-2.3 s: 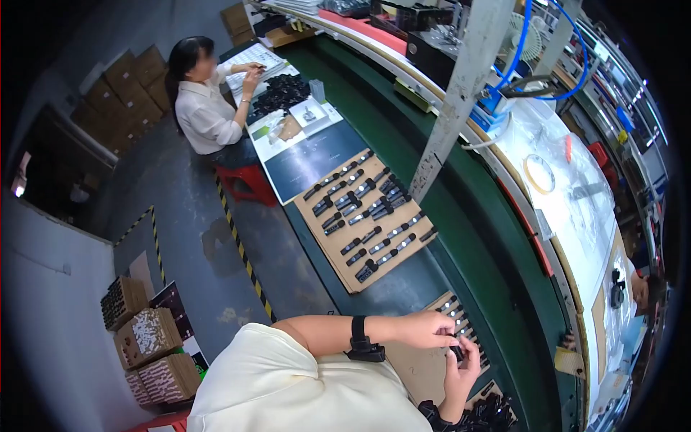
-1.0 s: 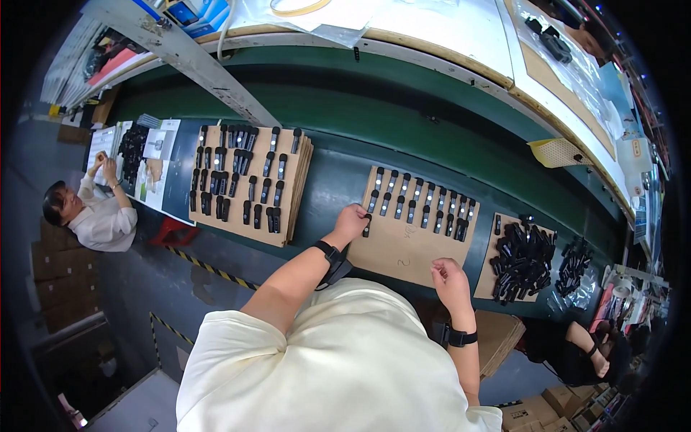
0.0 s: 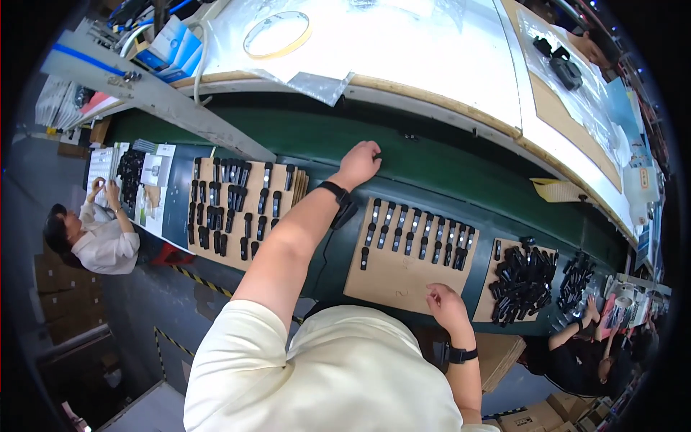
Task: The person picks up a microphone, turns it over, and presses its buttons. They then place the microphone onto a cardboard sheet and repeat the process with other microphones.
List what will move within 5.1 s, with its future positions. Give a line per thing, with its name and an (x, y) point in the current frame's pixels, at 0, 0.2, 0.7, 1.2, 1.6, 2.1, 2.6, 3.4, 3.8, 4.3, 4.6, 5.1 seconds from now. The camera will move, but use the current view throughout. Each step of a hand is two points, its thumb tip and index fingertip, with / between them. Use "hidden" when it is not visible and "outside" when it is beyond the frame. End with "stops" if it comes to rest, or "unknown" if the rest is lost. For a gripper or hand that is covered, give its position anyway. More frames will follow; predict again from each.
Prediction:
small black microphone: (410, 136) (412, 148) (416, 189) (419, 248) (406, 301) (411, 332) (421, 347) (427, 363) (393, 283) (378, 260) (380, 258) (383, 264)
left hand: (379, 160)/(376, 153) (386, 146)/(384, 139) (405, 136)/(403, 130) (411, 250)/(411, 240) (400, 301)/(403, 284) (398, 323)/(407, 309) (402, 333)/(410, 316) (402, 327)/(416, 318) (365, 262)/(366, 253) (357, 273)/(361, 258) (358, 273)/(362, 258) (341, 252)/(337, 241)
right hand: (429, 298)/(431, 288) (441, 303)/(443, 294) (449, 285)/(449, 277) (430, 251)/(432, 233) (412, 298)/(415, 287) (411, 324)/(420, 313) (419, 329)/(430, 322) (435, 336)/(442, 330) (390, 285)/(398, 278) (373, 265)/(384, 263) (375, 263)/(386, 260) (467, 274)/(469, 275)

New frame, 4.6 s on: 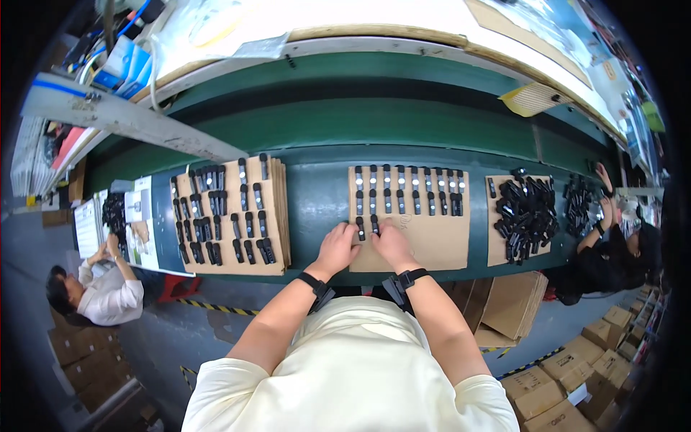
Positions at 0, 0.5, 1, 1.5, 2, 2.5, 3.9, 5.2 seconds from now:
small black microphone: (491, 188) (491, 188) (480, 199) (464, 213) (421, 249) (430, 256) (400, 235) (389, 226)
left hand: (358, 247)/(357, 231) (334, 231)/(328, 222) (335, 228)/(330, 219) (384, 230)/(386, 213) (405, 255)/(409, 237) (419, 267)/(419, 246) (390, 237)/(388, 226) (231, 200)/(265, 192)
right hand: (372, 234)/(382, 229) (467, 220)/(469, 221) (473, 186)/(477, 188) (456, 218)/(467, 214) (421, 259)/(432, 243) (433, 267)/(438, 250) (405, 246)/(407, 235) (436, 225)/(441, 224)

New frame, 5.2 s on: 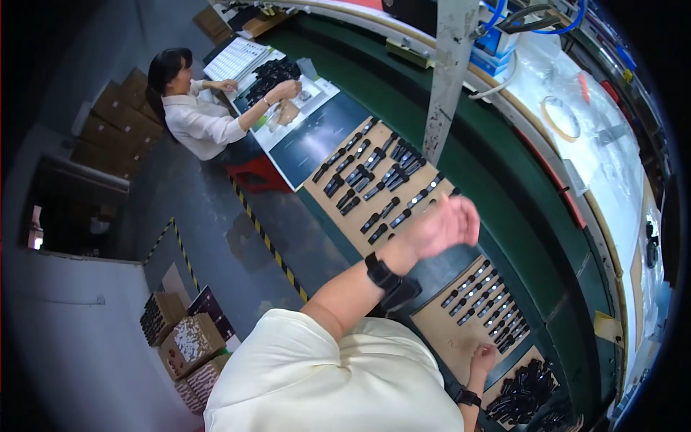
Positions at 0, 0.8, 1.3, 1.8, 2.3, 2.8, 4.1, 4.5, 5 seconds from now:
small black microphone: hidden hidden hidden hidden hidden hidden (498, 355) (495, 375) (488, 380)
left hand: (454, 208)/(473, 228) (421, 286)/(428, 271) (411, 284)/(421, 265) (399, 289)/(416, 262) (407, 287)/(411, 273) (405, 291)/(404, 283) (467, 342)/(477, 337) (471, 341)/(487, 335) (471, 348)/(487, 339)
right hand: (478, 343)/(481, 346) (477, 376)/(475, 378) (485, 383)/(483, 386) (527, 380)/(526, 381) (544, 362)/(548, 355) (546, 357)/(553, 350) (487, 351)/(489, 348) (486, 361)/(488, 353) (475, 363)/(488, 354)

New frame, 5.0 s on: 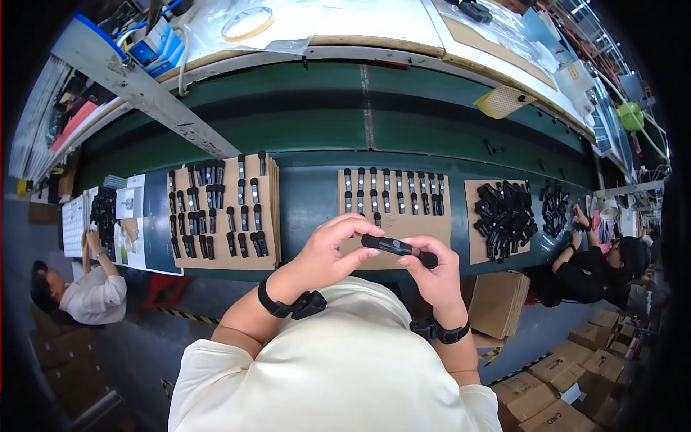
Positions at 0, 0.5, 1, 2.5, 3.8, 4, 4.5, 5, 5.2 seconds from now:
small black microphone: (387, 245) (380, 250) (390, 257) (384, 259) (389, 226) stops
small black microphone: (428, 259) (419, 274) (427, 267) (425, 281) (395, 230) (396, 228) (393, 232) (389, 244) (388, 250)
left hand: (374, 254)/(378, 235) (389, 263)/(384, 243) (383, 260)/(387, 253) (376, 273)/(381, 251) (334, 234)/(332, 228) (334, 235)/(332, 230) (371, 236)/(369, 230) (373, 252)/(377, 239) (375, 259)/(380, 243)
right hand: (397, 259)/(401, 241) (391, 268)/(398, 253) (397, 268)/(404, 256) (394, 270)/(402, 253) (387, 234)/(396, 232) (387, 233)/(396, 228) (390, 240)/(394, 223) (392, 259)/(395, 242) (393, 261)/(396, 244)

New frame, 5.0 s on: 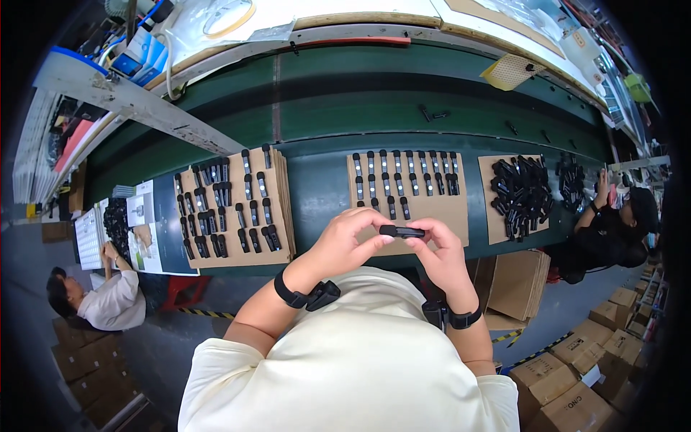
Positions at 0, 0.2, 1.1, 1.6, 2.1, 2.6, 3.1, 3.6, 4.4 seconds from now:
small black microphone: (402, 231) (400, 238) (394, 237) (426, 211) (415, 207) stops
small black microphone: (441, 116) (441, 116) (441, 116) (441, 116) (441, 116) (425, 121) (413, 127) (401, 131) (408, 247)
small black microphone: (425, 112) (425, 112) (425, 112) (425, 112) (425, 112) (392, 115) (363, 118) (338, 122) (360, 250)
left hand: (387, 239)/(389, 225) (389, 246)/(393, 229) (387, 242)/(395, 226) (358, 213)/(357, 201) (358, 170)/(357, 163) (379, 124)/(379, 118) (385, 118)/(386, 115) (359, 135)/(359, 131) (392, 246)/(392, 233)
right hand: (407, 245)/(409, 227) (408, 248)/(410, 230) (405, 242)/(401, 229) (426, 217)/(432, 217) (419, 204)/(429, 202) (409, 128)/(413, 119) (405, 128)/(406, 122) (415, 145)/(412, 136) (403, 252)/(410, 231)

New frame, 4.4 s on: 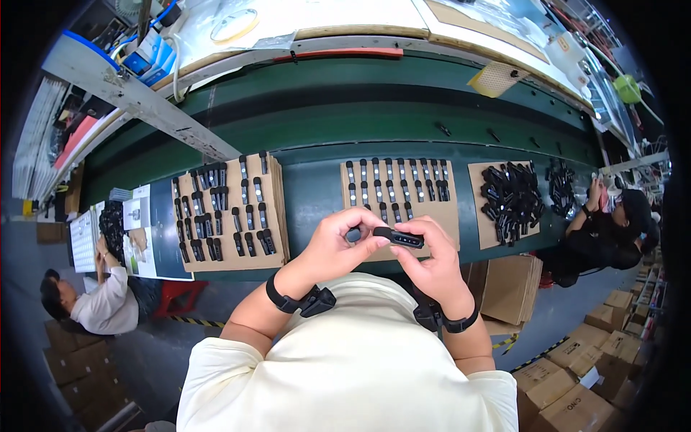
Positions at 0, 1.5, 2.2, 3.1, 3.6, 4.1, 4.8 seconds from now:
small black microphone: (398, 237) (421, 215) (423, 211) (423, 211) (423, 211) (423, 211) hidden
small black microphone: (353, 234) (375, 209) (392, 230) (416, 218) (432, 215) (433, 217) hidden
small black microphone: (443, 129) (443, 129) (443, 129) (443, 129) (443, 129) (386, 102) (401, 132)
left hand: (384, 243)/(384, 230) (374, 223)/(375, 211) (383, 246)/(385, 225) (370, 212)/(377, 198) (348, 141)/(348, 136) (359, 134)/(362, 126) (365, 176)/(364, 165)
right hand: (394, 249)/(400, 228) (419, 219)/(426, 214) (400, 245)/(403, 225) (418, 229)/(417, 226) (431, 220)/(437, 219) (439, 225)/(444, 220) (401, 187)/(403, 169)

